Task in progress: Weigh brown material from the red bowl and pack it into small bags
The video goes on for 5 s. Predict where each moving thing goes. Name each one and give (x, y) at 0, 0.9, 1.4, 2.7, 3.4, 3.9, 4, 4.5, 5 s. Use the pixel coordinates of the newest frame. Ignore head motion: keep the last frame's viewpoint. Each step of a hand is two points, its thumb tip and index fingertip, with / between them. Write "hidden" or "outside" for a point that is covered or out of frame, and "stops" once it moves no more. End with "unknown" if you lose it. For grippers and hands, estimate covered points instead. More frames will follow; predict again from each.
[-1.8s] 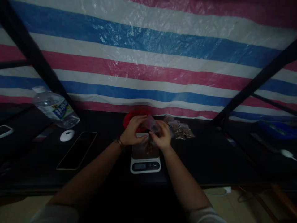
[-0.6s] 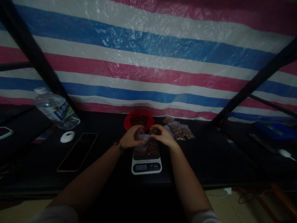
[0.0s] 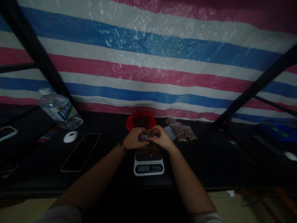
small clear zip bag: (144, 136) (147, 135) (137, 130) (136, 128) (139, 131) (143, 136) (141, 135) (141, 136) (140, 135)
clump of brown material: (153, 150) (153, 150) (153, 150) (151, 147) (147, 145) (147, 133) (145, 133) hidden hidden
left hand: (148, 144)/(147, 132) (149, 142)/(146, 133) (143, 132)/(140, 127) (143, 131)/(140, 126) (145, 135)/(143, 129) (146, 140)/(147, 134) (145, 139)/(147, 133) (145, 139)/(146, 135) (143, 137)/(145, 132)
right hand: (149, 139)/(151, 131) (150, 139)/(147, 128) (160, 133)/(160, 127) (150, 152)/(146, 148) (149, 143)/(146, 145) (146, 133)/(144, 133) (144, 134)/(141, 134) (142, 134)/(140, 134) (145, 135)/(138, 133)

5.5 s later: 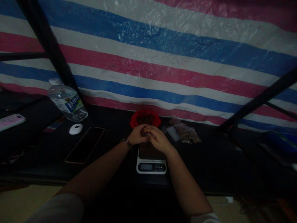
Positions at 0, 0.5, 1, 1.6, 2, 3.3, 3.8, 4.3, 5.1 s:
small clear zip bag: (144, 133) (142, 127) (143, 128) (143, 129) (146, 134) (146, 132) (145, 132) (146, 135) (144, 131)
left hand: (151, 138)/(151, 129) (149, 131)/(147, 123) (149, 132)/(148, 124) (149, 133)/(149, 125) (151, 139)/(153, 131) (151, 136)/(151, 129) (151, 137)/(151, 129) (149, 140)/(152, 133) (149, 134)/(149, 128)
right hand: (150, 135)/(143, 132) (148, 143)/(148, 141) (149, 155)/(146, 148) (152, 144)/(148, 144) (150, 135)/(147, 133) (158, 151)/(154, 152) (153, 148)/(150, 150) (151, 137)/(150, 136) (151, 144)/(150, 144)

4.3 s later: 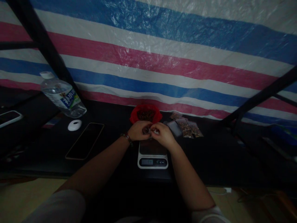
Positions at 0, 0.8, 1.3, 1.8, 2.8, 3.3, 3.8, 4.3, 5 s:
small clear zip bag: (147, 130) (145, 126) (148, 130) (152, 127) (153, 131) (153, 131) (154, 131) (154, 132) (153, 136)
left hand: (150, 135)/(153, 128) (149, 130)/(150, 123) (152, 135)/(154, 125) (151, 136)/(150, 115) (152, 128)/(154, 127) (151, 125)/(150, 124) (152, 125)/(151, 125) (152, 126)/(152, 126) (153, 128)/(152, 128)
right hand: (152, 132)/(150, 132) (152, 139)/(151, 140) (149, 131)/(147, 131) (160, 128)/(156, 128) (157, 125)/(157, 125) (157, 125)/(156, 124) (159, 124)/(158, 124) (157, 126)/(156, 125) (154, 128)/(153, 128)

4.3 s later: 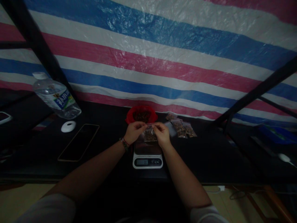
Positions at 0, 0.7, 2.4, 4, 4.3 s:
small clear zip bag: (150, 133) (149, 136) (185, 122) stops
left hand: (147, 126)/(147, 126) (148, 129)/(147, 129) (135, 119)/(137, 116) (148, 110)/(150, 108) unknown
right hand: (152, 126)/(151, 125) (149, 129)/(149, 129) (166, 122)/(167, 118) (161, 127)/(160, 122) (160, 127)/(160, 122)

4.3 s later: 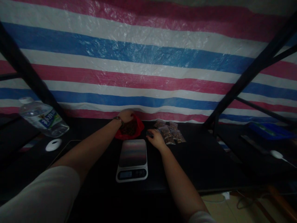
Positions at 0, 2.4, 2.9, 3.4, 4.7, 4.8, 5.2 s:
right hand: (147, 136)/(147, 131) (130, 131)/(129, 127) (129, 131)/(126, 125) (128, 130)/(126, 123) (131, 133)/(128, 125) stops

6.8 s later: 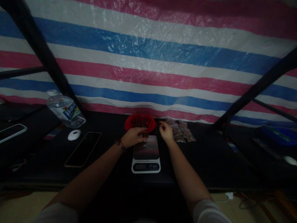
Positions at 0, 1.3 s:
clump of brown material: (144, 134) (149, 143)
left hand: (147, 139)/(147, 129) (140, 124)/(140, 123)
right hand: (161, 126)/(159, 122) (162, 131)/(161, 130)

